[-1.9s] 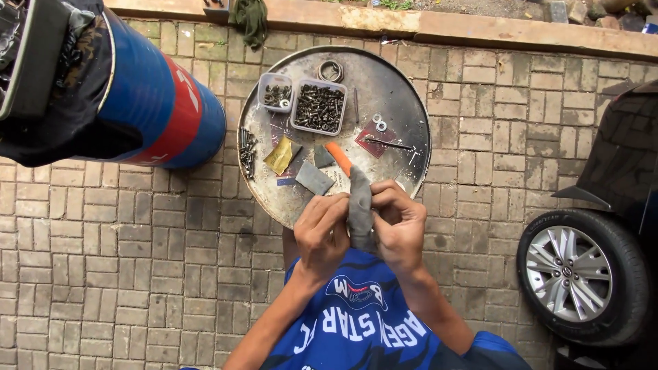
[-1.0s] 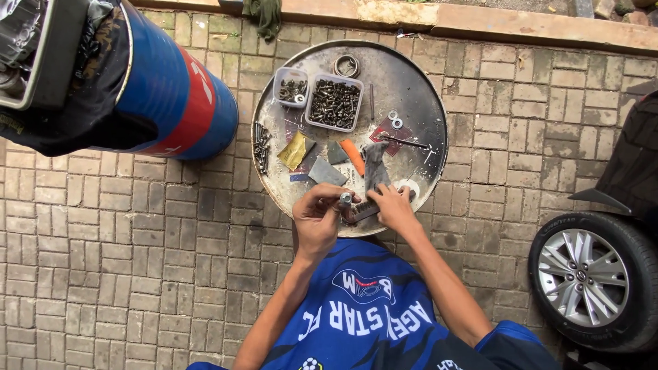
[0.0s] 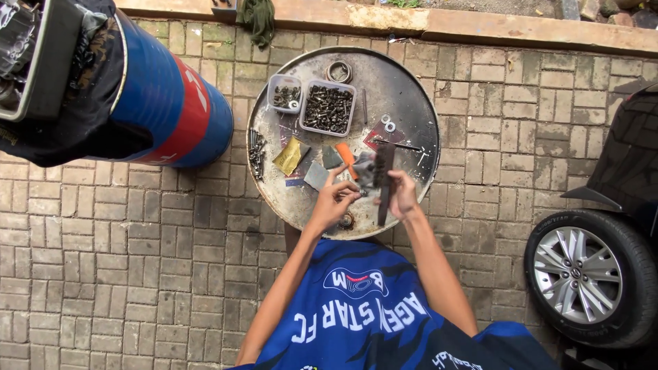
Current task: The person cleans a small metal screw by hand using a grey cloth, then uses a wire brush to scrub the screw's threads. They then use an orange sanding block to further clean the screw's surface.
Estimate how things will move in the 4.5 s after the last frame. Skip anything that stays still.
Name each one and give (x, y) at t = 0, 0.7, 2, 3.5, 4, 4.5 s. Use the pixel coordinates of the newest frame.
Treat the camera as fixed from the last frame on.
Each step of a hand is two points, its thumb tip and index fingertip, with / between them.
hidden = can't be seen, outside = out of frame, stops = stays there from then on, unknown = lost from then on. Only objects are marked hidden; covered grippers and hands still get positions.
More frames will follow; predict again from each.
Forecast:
small silver screw: hidden hidden (324, 205) (351, 195) (352, 196) (344, 193)
grey cloth: (365, 172) (350, 192) (353, 171) stops
dark wire brush: (385, 180) (401, 181) (391, 194) hidden hidden hidden
orange folded sanding block: (347, 159) (347, 159) (347, 171) (361, 116) (367, 120) (362, 86)
left hand: (359, 193)/(358, 190) (332, 211)/(332, 209) (330, 207)/(330, 203) (353, 204)/(351, 194) (352, 205)/(353, 197) (346, 197)/(344, 191)
right hand: (385, 164)/(372, 154) (391, 174)/(409, 167) (345, 167)/(356, 161) (358, 198)/(363, 197) (359, 197)/(359, 201) (357, 169)/(360, 179)

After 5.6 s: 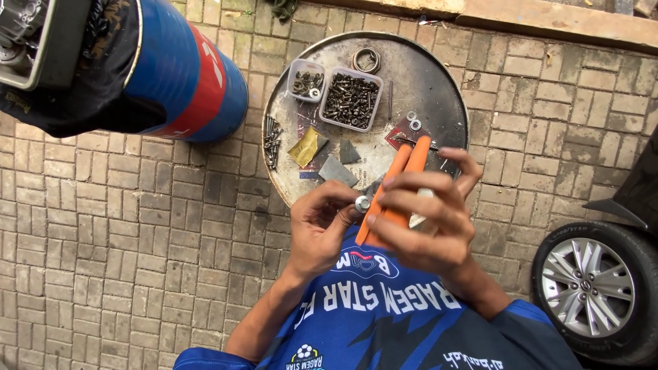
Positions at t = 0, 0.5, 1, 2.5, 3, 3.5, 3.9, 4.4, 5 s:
orange folded sanding block: (397, 189) (394, 190) (396, 186) (406, 176) (411, 173) (404, 175) (402, 187) (421, 168) (416, 170)
left hand: (365, 211)/(362, 204) (363, 209)/(359, 202) (363, 214)/(357, 207) (365, 203)/(360, 206) (365, 205)/(371, 208) (353, 202)/(368, 223) (351, 199)/(362, 226) (372, 206)/(368, 208) (377, 202)/(367, 212)
right hand: (363, 219)/(366, 226) (358, 220)/(359, 224) (362, 212)/(366, 223) (372, 210)/(367, 218) (381, 209)/(372, 213) (379, 205)/(367, 214) (375, 230)/(366, 236) (390, 201)/(373, 215) (386, 199)/(372, 216)

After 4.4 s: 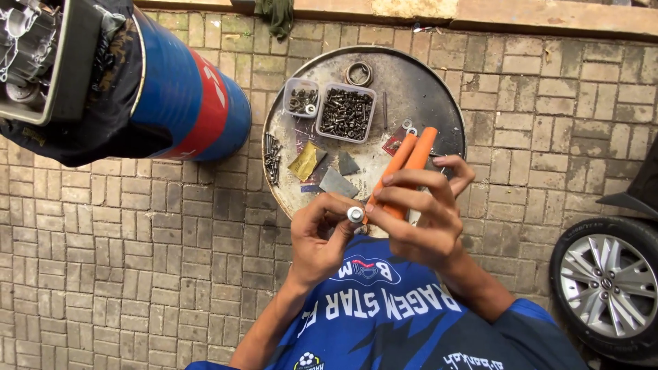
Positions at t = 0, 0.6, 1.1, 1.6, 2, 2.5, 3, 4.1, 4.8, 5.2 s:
small silver screw: (355, 215) (357, 208) (350, 207) (348, 208) (345, 200) (360, 212) stops
orange folded sanding block: (402, 175) (398, 177) (397, 175) (401, 161) (388, 195) (385, 195) (401, 174) (410, 180) (396, 190) (396, 192)
left hand: (361, 213)/(358, 215) (365, 209)/(356, 219) (358, 202)/(347, 222) (359, 204)/(345, 222) (358, 199)/(346, 202) (365, 223)/(368, 212) (363, 213)/(368, 213) (366, 218)/(371, 224) (361, 217)/(369, 222) (359, 213)/(365, 217)
right hand: (373, 208)/(360, 222) (371, 206)/(360, 224) (378, 194)/(354, 213) (375, 178)/(368, 187) (379, 199)/(376, 195) (363, 212)/(360, 204) (381, 195)/(377, 204) (387, 206)/(369, 220) (367, 222)/(361, 242) (369, 221)/(354, 241)

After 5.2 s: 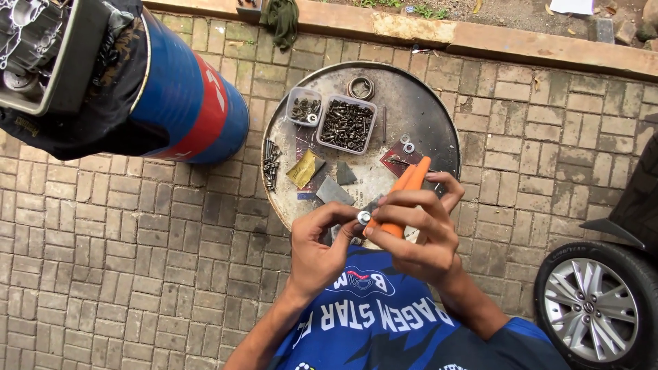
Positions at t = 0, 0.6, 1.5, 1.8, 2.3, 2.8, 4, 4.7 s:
orange folded sanding block: (402, 196) (403, 186) (404, 189) (403, 188) (405, 189) (402, 193) (399, 206) (388, 210)
right hand: (374, 223)/(359, 242) (376, 207)/(364, 225) (371, 221)/(364, 229) (383, 214)/(363, 226) (378, 211)/(363, 230) (373, 220)/(363, 241) (371, 232)/(362, 250) (363, 243)/(355, 255)

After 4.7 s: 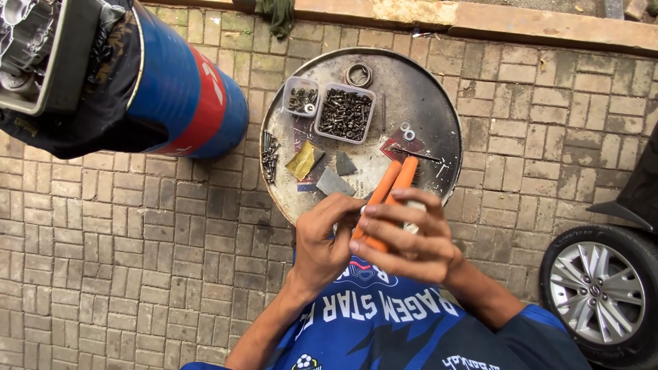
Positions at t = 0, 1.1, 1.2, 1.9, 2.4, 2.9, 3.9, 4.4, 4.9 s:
orange folded sanding block: (386, 203) (408, 182) (400, 188) (396, 186) (396, 187) (395, 188) (396, 188) (408, 182) (390, 199)
left hand: (354, 204)/(373, 210) (355, 207)/(371, 212) (357, 205)/(370, 210) (349, 201)/(370, 208) (344, 204)/(375, 211) (343, 205)/(374, 209) (346, 204)/(376, 212) (341, 207)/(373, 218) (342, 211)/(375, 217)
right hand: (361, 238)/(353, 251) (418, 146)/(402, 144) (403, 159)/(385, 162) (377, 209)/(365, 212) (381, 215)/(365, 214) (380, 218)/(365, 216) (380, 221)/(367, 218) (394, 212)/(379, 208) (366, 231)/(362, 231)

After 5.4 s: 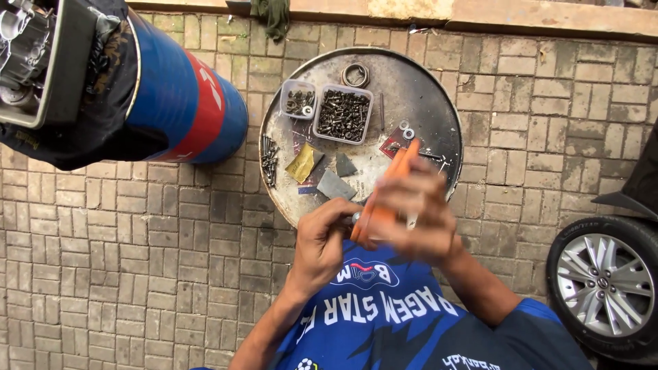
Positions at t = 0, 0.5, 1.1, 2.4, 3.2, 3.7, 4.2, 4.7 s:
orange folded sanding block: (386, 196) (384, 195) (392, 185) (391, 185) (392, 191) (392, 187) (390, 193) (398, 184)
left hand: (346, 213)/(376, 217) (347, 204)/(367, 214) (348, 205)/(372, 214) (357, 208)/(361, 202) (360, 214)/(360, 214) (360, 215)/(360, 218) (359, 215)/(361, 219) (355, 210)/(357, 211)
right hand: (364, 208)/(366, 224) (365, 232)/(360, 230) (374, 214)/(365, 218) (378, 218)/(368, 220) (387, 226)/(368, 229) (377, 222)/(366, 222) (372, 222)/(365, 232) (398, 186)/(389, 169)

